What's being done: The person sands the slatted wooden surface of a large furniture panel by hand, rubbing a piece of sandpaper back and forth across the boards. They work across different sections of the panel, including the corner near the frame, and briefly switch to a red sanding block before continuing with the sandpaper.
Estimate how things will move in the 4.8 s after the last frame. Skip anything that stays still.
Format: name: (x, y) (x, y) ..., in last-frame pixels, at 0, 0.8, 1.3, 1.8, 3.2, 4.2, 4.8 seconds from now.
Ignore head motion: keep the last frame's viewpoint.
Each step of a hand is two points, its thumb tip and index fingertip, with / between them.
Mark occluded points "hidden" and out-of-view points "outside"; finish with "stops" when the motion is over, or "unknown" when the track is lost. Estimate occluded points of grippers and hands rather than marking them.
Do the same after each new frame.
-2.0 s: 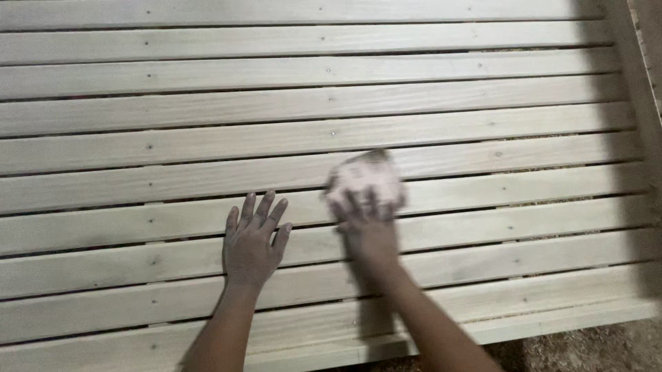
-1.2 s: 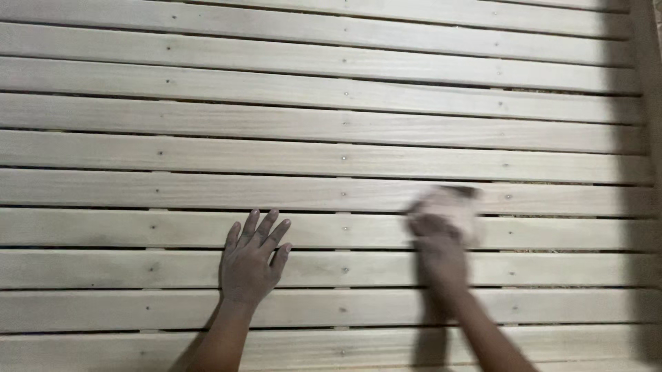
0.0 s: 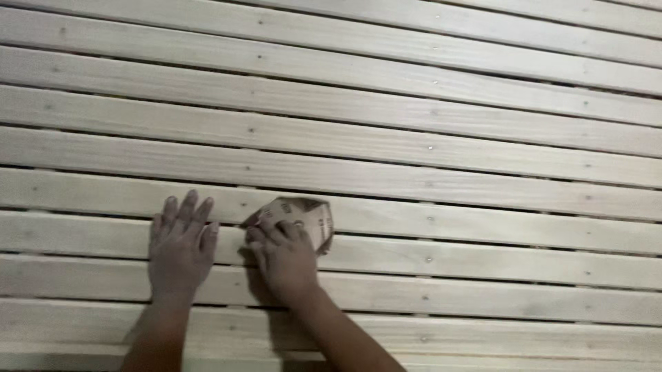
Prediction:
printed sheet of sandpaper: (294, 224) (472, 215) (310, 185) (280, 190) (451, 226) (374, 213) (411, 216)
left hand: (214, 226)/(206, 199) (218, 223)/(212, 200) (219, 223)/(213, 198) (222, 225)/(216, 199) (219, 219)/(212, 195) (224, 221)/(220, 195) (223, 220)/(221, 196)
right hand: (270, 251)/(266, 236) (420, 224)/(420, 209) (284, 210)/(279, 188) (244, 209)/(243, 185) (412, 239)/(420, 234) (333, 233)/(342, 227) (369, 240)/(373, 231)

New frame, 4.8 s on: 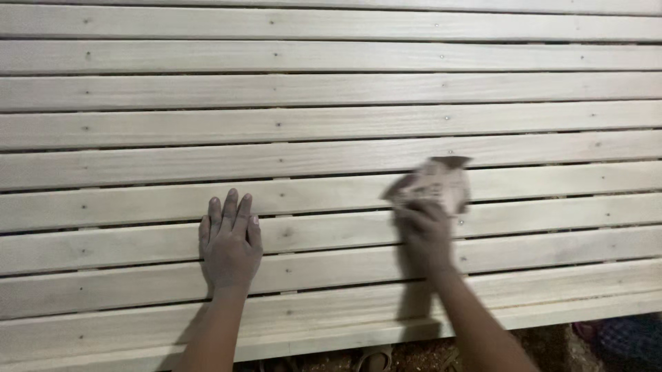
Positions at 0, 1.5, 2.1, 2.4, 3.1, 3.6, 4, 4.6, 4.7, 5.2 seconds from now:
printed sheet of sandpaper: (432, 188) (168, 196) (180, 187) (235, 184) (163, 187) (291, 191) (236, 185) (351, 220) (294, 225) (322, 230)
left hand: (254, 218)/(247, 196) (100, 238)/(71, 217) (109, 236)/(91, 214) (116, 232)/(96, 211) (118, 236)/(95, 215) (113, 235)/(89, 215) (108, 236)/(83, 215) (116, 239)/(87, 222) (122, 237)/(91, 221) (131, 268)/(121, 239)
right hand: (395, 217)/(398, 209) (164, 243)/(149, 224) (182, 236)/(165, 221) (215, 230)/(201, 212) (149, 227)/(136, 203) (251, 220)/(253, 186) (211, 218)/(209, 192) (327, 252)/(323, 218) (271, 263)/(260, 228) (302, 262)/(294, 240)

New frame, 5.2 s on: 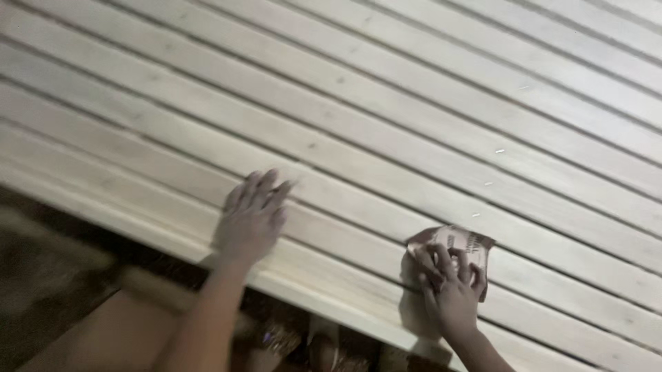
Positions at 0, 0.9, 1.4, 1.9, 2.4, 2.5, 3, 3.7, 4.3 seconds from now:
printed sheet of sandpaper: (452, 258) (296, 171) (299, 170) (357, 202) (518, 279) (537, 286) (346, 198) (352, 190) (360, 203)
left hand: (281, 211)/(284, 181) (257, 214)/(248, 186) (257, 214)/(251, 187) (249, 209)/(241, 181) (258, 221)/(246, 188) (305, 250)/(297, 204) (343, 240)/(376, 243) (369, 248)/(389, 235) (361, 258)/(386, 250)
right hand: (416, 278)/(417, 253) (284, 223)/(268, 194) (289, 219)/(275, 192) (335, 241)/(321, 216) (502, 308)/(479, 279) (510, 315)/(503, 295) (480, 274)/(493, 253) (545, 322)/(568, 302) (543, 319)/(585, 318)

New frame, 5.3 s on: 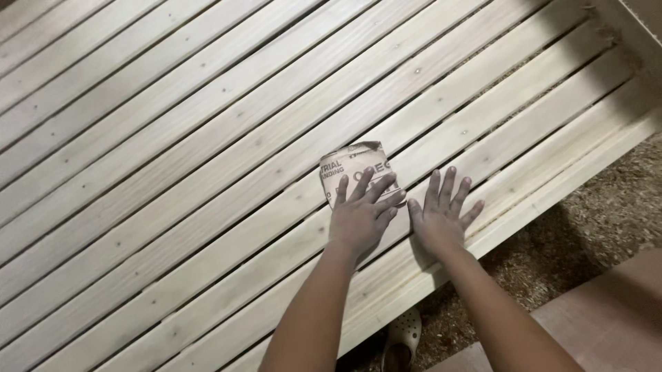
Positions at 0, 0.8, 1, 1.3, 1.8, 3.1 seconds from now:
printed sheet of sandpaper: (359, 176) (360, 168) (331, 192) (431, 125) (429, 126) (515, 62)
left hand: (385, 218)/(393, 200) (400, 210)/(408, 190) (371, 228)/(376, 209) (463, 164)/(468, 147) (469, 160)/(471, 146) (552, 101)/(553, 86)
right hand: (409, 198)/(441, 167) (411, 226)/(474, 160) (410, 229)/(468, 165) (415, 231)/(467, 171) (482, 180)/(515, 159) (549, 149)/(582, 133)

